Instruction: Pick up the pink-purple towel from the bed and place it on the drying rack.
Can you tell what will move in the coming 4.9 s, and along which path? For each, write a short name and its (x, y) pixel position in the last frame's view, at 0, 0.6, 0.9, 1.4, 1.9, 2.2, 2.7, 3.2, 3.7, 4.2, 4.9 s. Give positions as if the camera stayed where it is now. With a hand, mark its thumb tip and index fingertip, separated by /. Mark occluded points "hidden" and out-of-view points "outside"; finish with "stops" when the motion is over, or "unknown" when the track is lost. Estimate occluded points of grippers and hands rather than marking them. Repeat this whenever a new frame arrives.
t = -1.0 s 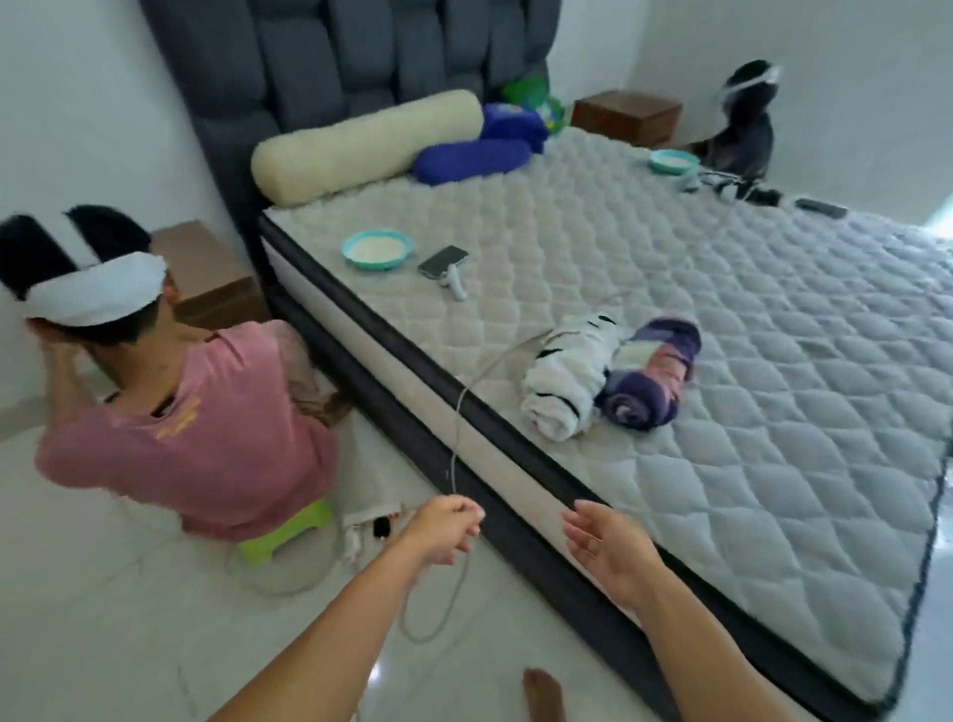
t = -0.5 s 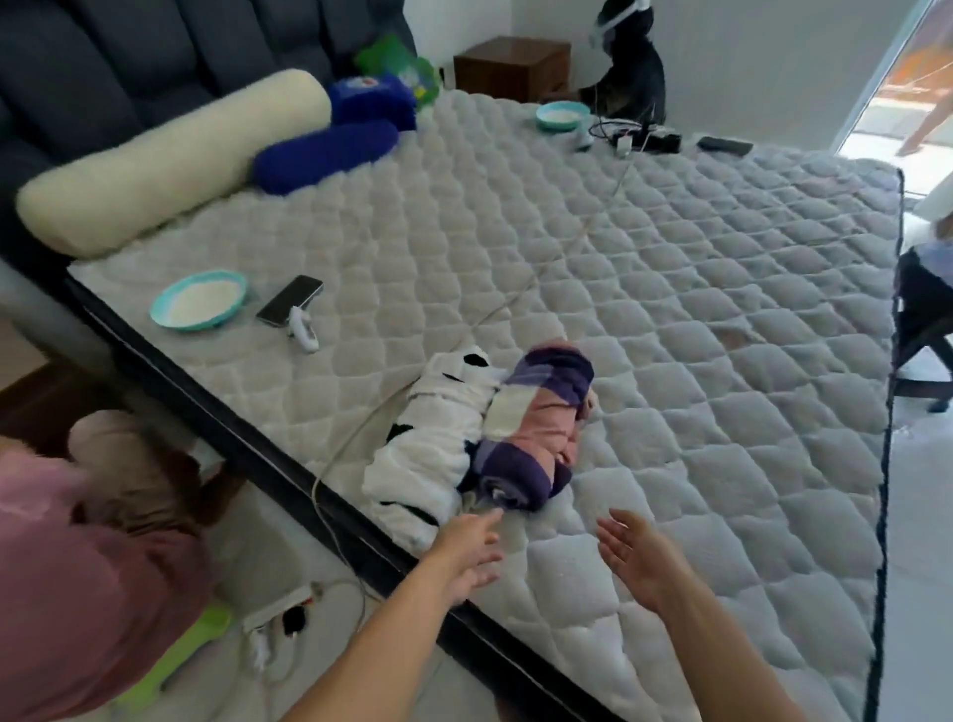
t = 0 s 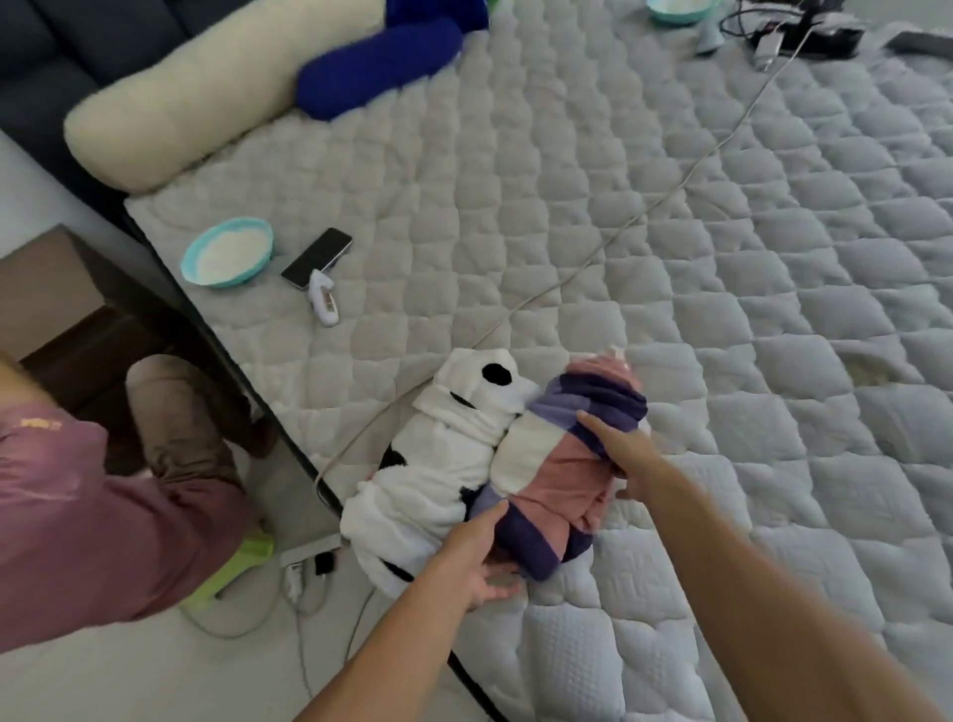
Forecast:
rolled pink-purple towel: (560, 464) (572, 488) (549, 523) outside outside outside outside outside outside hidden hidden
left hand: (514, 504)/(512, 525) (510, 536)/(506, 548) (458, 574)/(462, 579) outside outside outside outside outside outside outside outside
right hand: (579, 412)/(605, 423) (606, 463)/(619, 455) (586, 511)/(611, 483) outside outside unknown

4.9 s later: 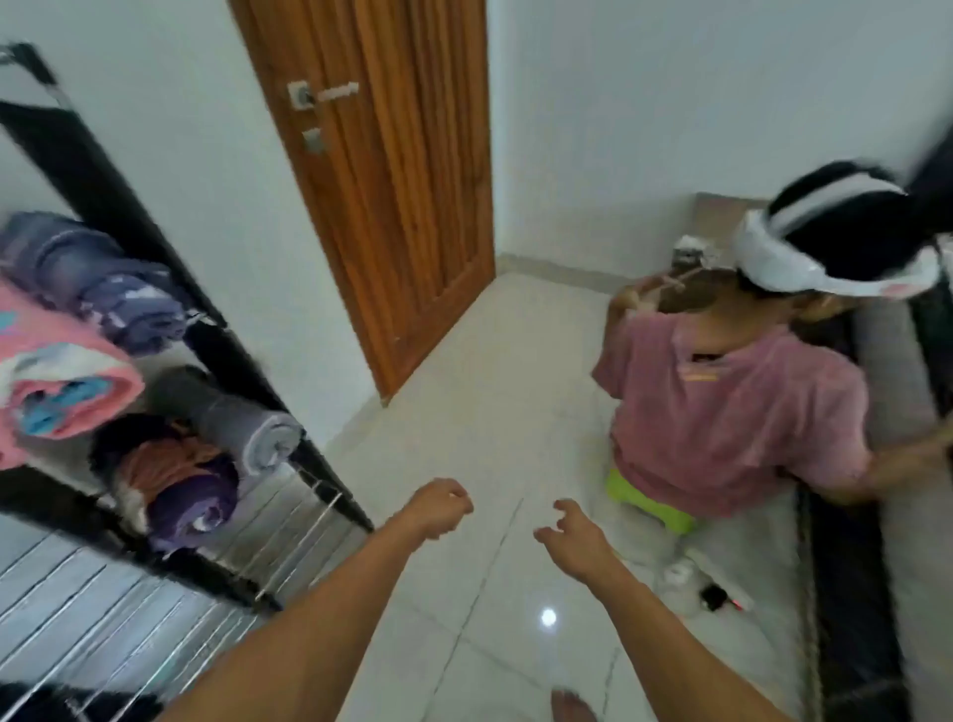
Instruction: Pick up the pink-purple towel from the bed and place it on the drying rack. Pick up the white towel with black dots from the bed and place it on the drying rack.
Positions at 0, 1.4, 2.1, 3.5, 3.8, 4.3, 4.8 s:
rolled white towel with black dots: hidden outside outside (162, 706) (69, 706) (22, 617) (17, 590)
left hand: (470, 504)/(471, 504) outside outside outside outside (8, 658)/(37, 647) (39, 622)/(32, 613)
right hand: (535, 534)/(552, 510) outside outside outside/(205, 615) (65, 719)/(117, 629) (6, 593)/(62, 534) (38, 581)/(59, 537)

